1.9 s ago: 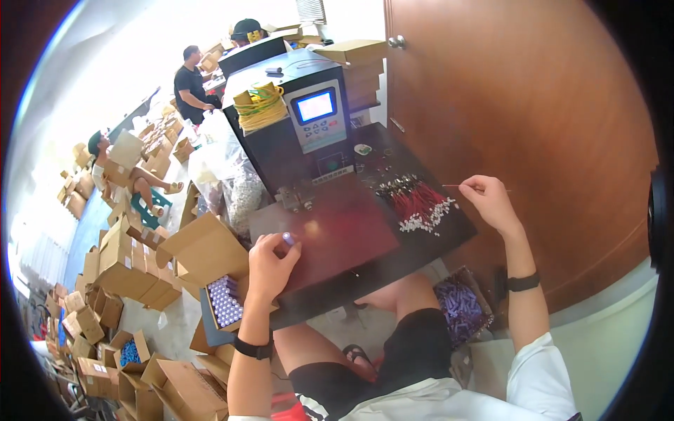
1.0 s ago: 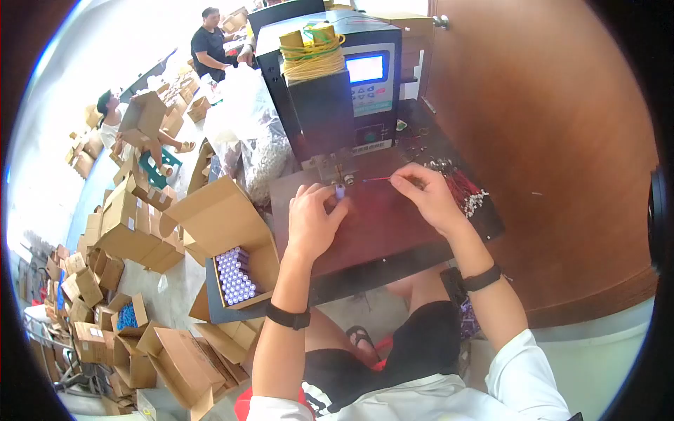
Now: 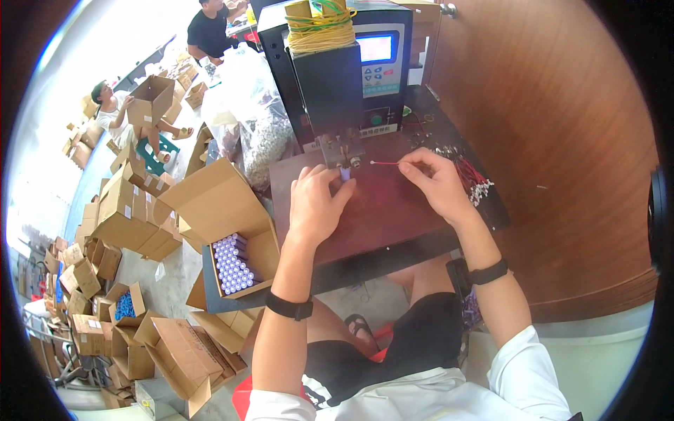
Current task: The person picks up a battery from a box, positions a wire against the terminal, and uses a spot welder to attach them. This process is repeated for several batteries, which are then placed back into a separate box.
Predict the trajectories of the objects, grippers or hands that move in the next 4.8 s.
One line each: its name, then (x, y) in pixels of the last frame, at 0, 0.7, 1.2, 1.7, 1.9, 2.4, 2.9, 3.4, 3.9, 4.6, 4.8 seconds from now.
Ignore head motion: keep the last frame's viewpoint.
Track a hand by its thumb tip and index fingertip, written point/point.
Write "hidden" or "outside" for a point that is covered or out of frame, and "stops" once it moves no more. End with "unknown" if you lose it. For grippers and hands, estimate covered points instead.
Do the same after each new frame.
purple cylindrical battery: (345, 174) (343, 175) (333, 180) (339, 175) (340, 177) (344, 175) (343, 176) (446, 212) hidden hidden hidden
red and black wire lead: (394, 163) (394, 161) (376, 168) (369, 167) (368, 168) (369, 164) (367, 167) (466, 201) hidden hidden hidden
left hand: (351, 183)/(337, 182) (345, 184)/(330, 182) (337, 182)/(326, 183) (350, 183)/(338, 182) (349, 183)/(335, 185) (353, 183)/(339, 184) (351, 184)/(339, 186) (343, 195)/(344, 183) outside/(473, 418) outside (298, 332)/(300, 312)
right hand: (401, 168)/(400, 166) (402, 167)/(401, 167) (385, 172)/(383, 172) (380, 169)/(376, 170) (378, 171)/(376, 170) (378, 169)/(376, 167) (376, 171)/(374, 170) (474, 203)/(472, 203) (508, 249)/(510, 245) (486, 210)/(487, 206) (501, 198)/(501, 197)

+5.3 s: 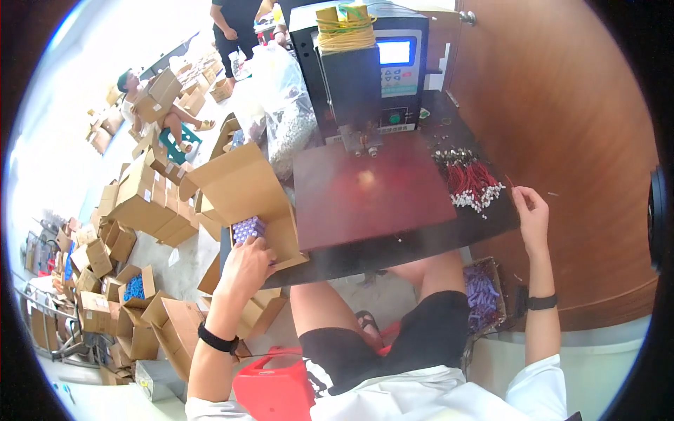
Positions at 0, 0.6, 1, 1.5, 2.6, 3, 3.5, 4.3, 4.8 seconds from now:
purple cylindrical battery: hidden (345, 190) (349, 177) (359, 178) (363, 167) (363, 166) (363, 165) (351, 168) (365, 165)
red and black wire lead: hidden (421, 171) (407, 160) (400, 166) (409, 159) (410, 158) (410, 158) (388, 160) (386, 157)
left hand: (270, 270)/(270, 257) (353, 195)/(348, 185) (350, 183)/(352, 175) (367, 186)/(354, 184) (368, 177)/(353, 177) (368, 178)/(355, 180) (368, 176)/(352, 176) (356, 172)/(351, 165) (370, 174)/(358, 177)
right hand: (515, 191)/(513, 190) (432, 171)/(431, 173) (414, 158)/(412, 162) (408, 165)/(408, 170) (414, 158)/(415, 164) (415, 159)/(417, 164) (416, 158)/(418, 162) (395, 159)/(394, 160) (392, 156)/(391, 158)

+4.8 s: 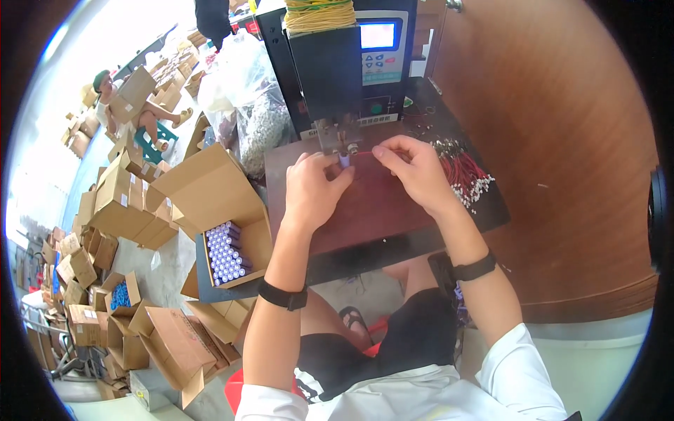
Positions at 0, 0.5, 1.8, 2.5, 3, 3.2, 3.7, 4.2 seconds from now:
purple cylindrical battery: hidden hidden hidden hidden (255, 246) (310, 199) (331, 173) (344, 160)
red and black wire lead: hidden hidden hidden hidden (509, 166) (491, 167) (407, 144) (408, 143)
left hand: (350, 172)/(337, 175) (350, 172)/(335, 172) (255, 226)/(261, 214) (237, 280)/(241, 271) (255, 252)/(258, 233) (320, 207)/(315, 181) (340, 183)/(323, 176) (352, 171)/(337, 162)
right hand: (375, 152)/(374, 153) (373, 151)/(372, 152) (477, 217)/(481, 211) (482, 211)/(482, 204) (517, 177)/(515, 180) (496, 163)/(492, 167) (418, 155)/(413, 159) (421, 153)/(417, 157)

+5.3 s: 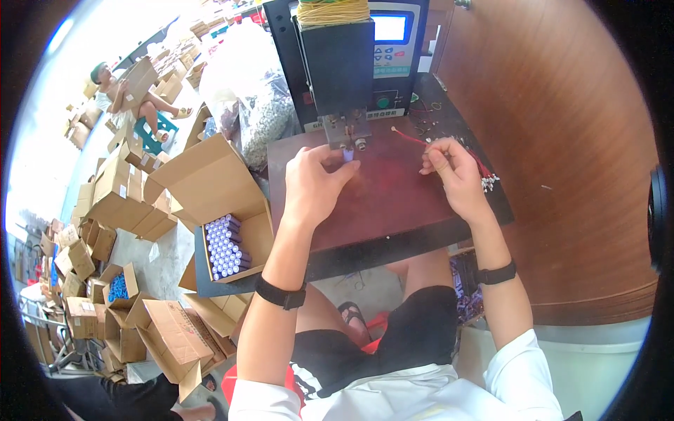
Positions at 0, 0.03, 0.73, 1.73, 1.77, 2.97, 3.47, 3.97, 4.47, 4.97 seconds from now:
purple cylindrical battery: (349, 156) (348, 156) (341, 160) (350, 156) (349, 156) (480, 224) hidden hidden hidden hidden
red and black wire lead: (417, 140) (417, 139) (392, 159) (382, 161) (382, 161) (512, 225) hidden hidden hidden hidden
left hand: (352, 165)/(338, 156) (353, 166)/(339, 157) (347, 168)/(334, 164) (355, 165)/(338, 168) (355, 165)/(338, 169) (352, 179)/(354, 165) (346, 179)/(346, 168) (352, 175)/(350, 169) (238, 250)/(232, 238) (242, 257)/(238, 249)
right hand: (431, 153)/(425, 154) (431, 152)/(425, 154) (416, 166)/(411, 179) (401, 165)/(400, 180) (401, 165)/(399, 180) (524, 227)/(519, 236) outside outside (486, 262)/(488, 262) (473, 209)/(479, 207)

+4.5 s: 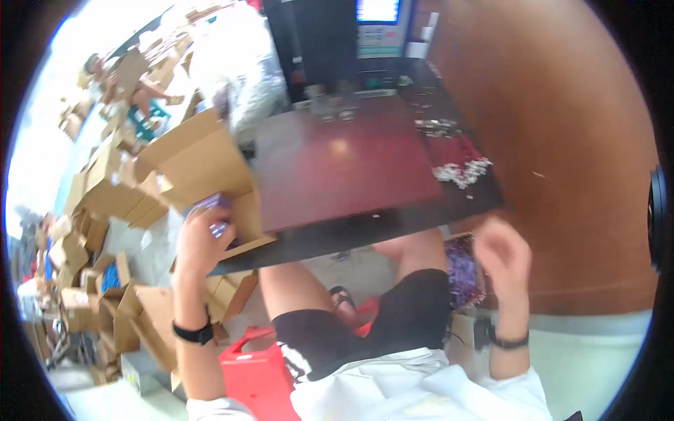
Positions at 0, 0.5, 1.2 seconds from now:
left hand: (228, 226)/(223, 214) (232, 234)/(229, 226) (308, 158)/(303, 150)
right hand: (481, 243)/(482, 243) (468, 193)/(475, 191) (477, 149)/(471, 151)

